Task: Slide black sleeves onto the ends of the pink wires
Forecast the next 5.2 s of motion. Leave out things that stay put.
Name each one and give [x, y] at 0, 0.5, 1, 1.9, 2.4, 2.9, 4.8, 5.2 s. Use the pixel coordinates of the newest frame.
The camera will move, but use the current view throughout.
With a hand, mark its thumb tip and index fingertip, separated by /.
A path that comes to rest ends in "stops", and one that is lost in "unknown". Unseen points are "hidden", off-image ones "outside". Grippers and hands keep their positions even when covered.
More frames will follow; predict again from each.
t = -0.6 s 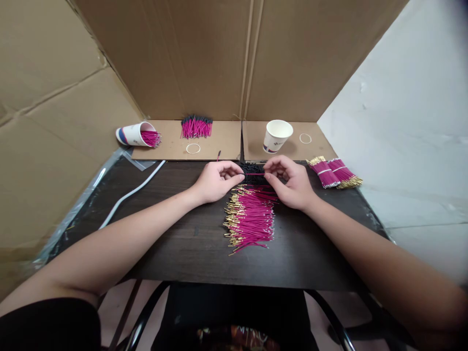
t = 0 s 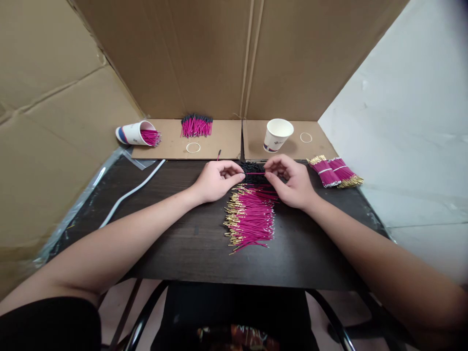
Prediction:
pink wire with black sleeve: [254, 174] [255, 171] [247, 169] [218, 159] [221, 161] [226, 165] hidden hidden
pink wire with black sleeve: [218, 157] [218, 157] [218, 157] [218, 157] [220, 160] [226, 164] hidden hidden
left hand: [246, 178]/[244, 176] [246, 180]/[244, 175] [256, 176]/[253, 177] [213, 163]/[211, 166] [227, 168]/[219, 168] [221, 171]/[220, 173] unknown
right hand: [265, 175]/[266, 170] [265, 172]/[268, 167] [254, 179]/[260, 178] [267, 170]/[269, 167] [264, 177]/[264, 174] [263, 179]/[262, 177] stops

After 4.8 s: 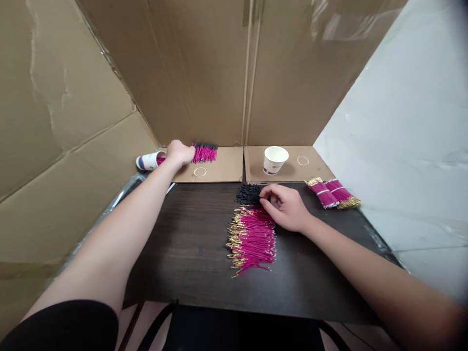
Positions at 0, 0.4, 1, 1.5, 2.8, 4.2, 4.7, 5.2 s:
right hand: [263, 201]/[263, 200] [263, 201]/[262, 200] [261, 222]/[260, 227] [255, 226]/[257, 232] [267, 191]/[268, 197] [265, 194]/[266, 200] [263, 197]/[263, 200] [261, 198]/[262, 202]

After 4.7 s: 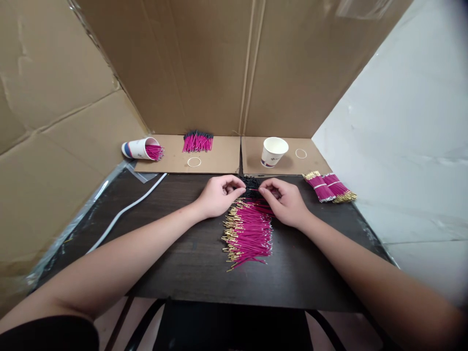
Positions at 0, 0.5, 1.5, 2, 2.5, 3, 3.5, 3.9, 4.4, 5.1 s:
pink wire with black sleeve: [254, 189] [253, 191] [254, 193] [253, 192] [277, 178] [279, 180] stops
left hand: [246, 191]/[244, 190] [247, 191]/[245, 189] [248, 193]/[245, 190] [248, 191]/[245, 188] [245, 193]/[243, 188] [244, 194]/[243, 191] [244, 195]/[243, 192] [246, 193]/[244, 193] [247, 194]/[245, 194] [253, 202]/[253, 207]
right hand: [261, 190]/[260, 193] [259, 191]/[259, 195] [259, 191]/[258, 195] [258, 193]/[258, 195] [278, 181]/[279, 185] [281, 181]/[283, 186] [284, 188]/[285, 191] [282, 191]/[283, 196] [280, 192]/[282, 195] [257, 203]/[256, 205]

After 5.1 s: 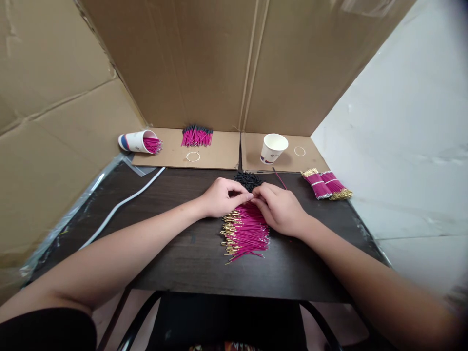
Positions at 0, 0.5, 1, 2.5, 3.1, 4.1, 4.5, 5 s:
pink wire with black sleeve: hidden hidden [245, 202] [255, 191] [255, 192] [255, 191] [266, 183] [283, 174]
left hand: [252, 197]/[251, 202] [248, 188]/[246, 189] [249, 187]/[246, 189] [251, 190]/[248, 192] [252, 192]/[249, 194] [251, 191]/[249, 193] [249, 193]/[247, 187] [247, 194]/[246, 193]
right hand: [255, 199]/[254, 201] [247, 215]/[245, 216] [248, 211]/[248, 216] [260, 192]/[258, 192] [260, 192]/[258, 192] [260, 193]/[260, 194] [270, 182]/[269, 185] [284, 174]/[285, 180]

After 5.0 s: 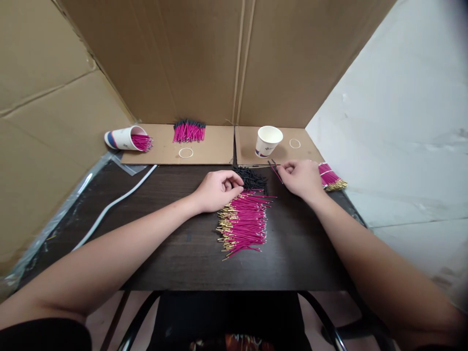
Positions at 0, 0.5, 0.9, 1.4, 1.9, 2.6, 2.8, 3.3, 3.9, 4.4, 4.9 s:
pink wire with black sleeve: hidden hidden hidden hidden hidden [245, 196] [252, 187] stops
left hand: [242, 189]/[241, 188] [242, 189]/[241, 188] [237, 185]/[238, 185] [238, 187]/[239, 188] [238, 188]/[239, 189] [239, 187]/[240, 187] [238, 188]/[238, 189] [240, 187]/[241, 186] [240, 181]/[240, 183] stops
right hand: [279, 167]/[280, 173] [274, 167]/[277, 174] [259, 190]/[261, 191] [246, 214]/[242, 214] [247, 212]/[246, 216] [250, 205]/[249, 209] [256, 189]/[255, 192] [257, 185]/[255, 187] [259, 183]/[256, 183] [259, 184]/[255, 185] [257, 186]/[254, 186]

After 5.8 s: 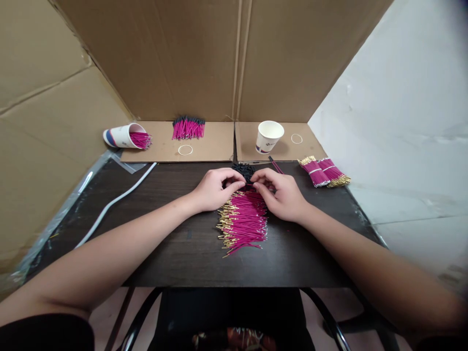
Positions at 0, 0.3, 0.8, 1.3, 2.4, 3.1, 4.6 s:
pink wire with black sleeve: [250, 184] [250, 184] [280, 161] [279, 163] stops
left hand: [243, 184]/[245, 185] [243, 183]/[244, 184] [243, 183]/[242, 178] [241, 184]/[241, 183] [231, 182]/[237, 181] [229, 180]/[234, 176] [237, 176]/[237, 178]
right hand: [255, 185]/[252, 184] [256, 186]/[255, 188] [282, 160]/[283, 165] [279, 162]/[281, 168] [248, 210]/[244, 212] [248, 209]/[244, 212] [262, 177]/[258, 180]

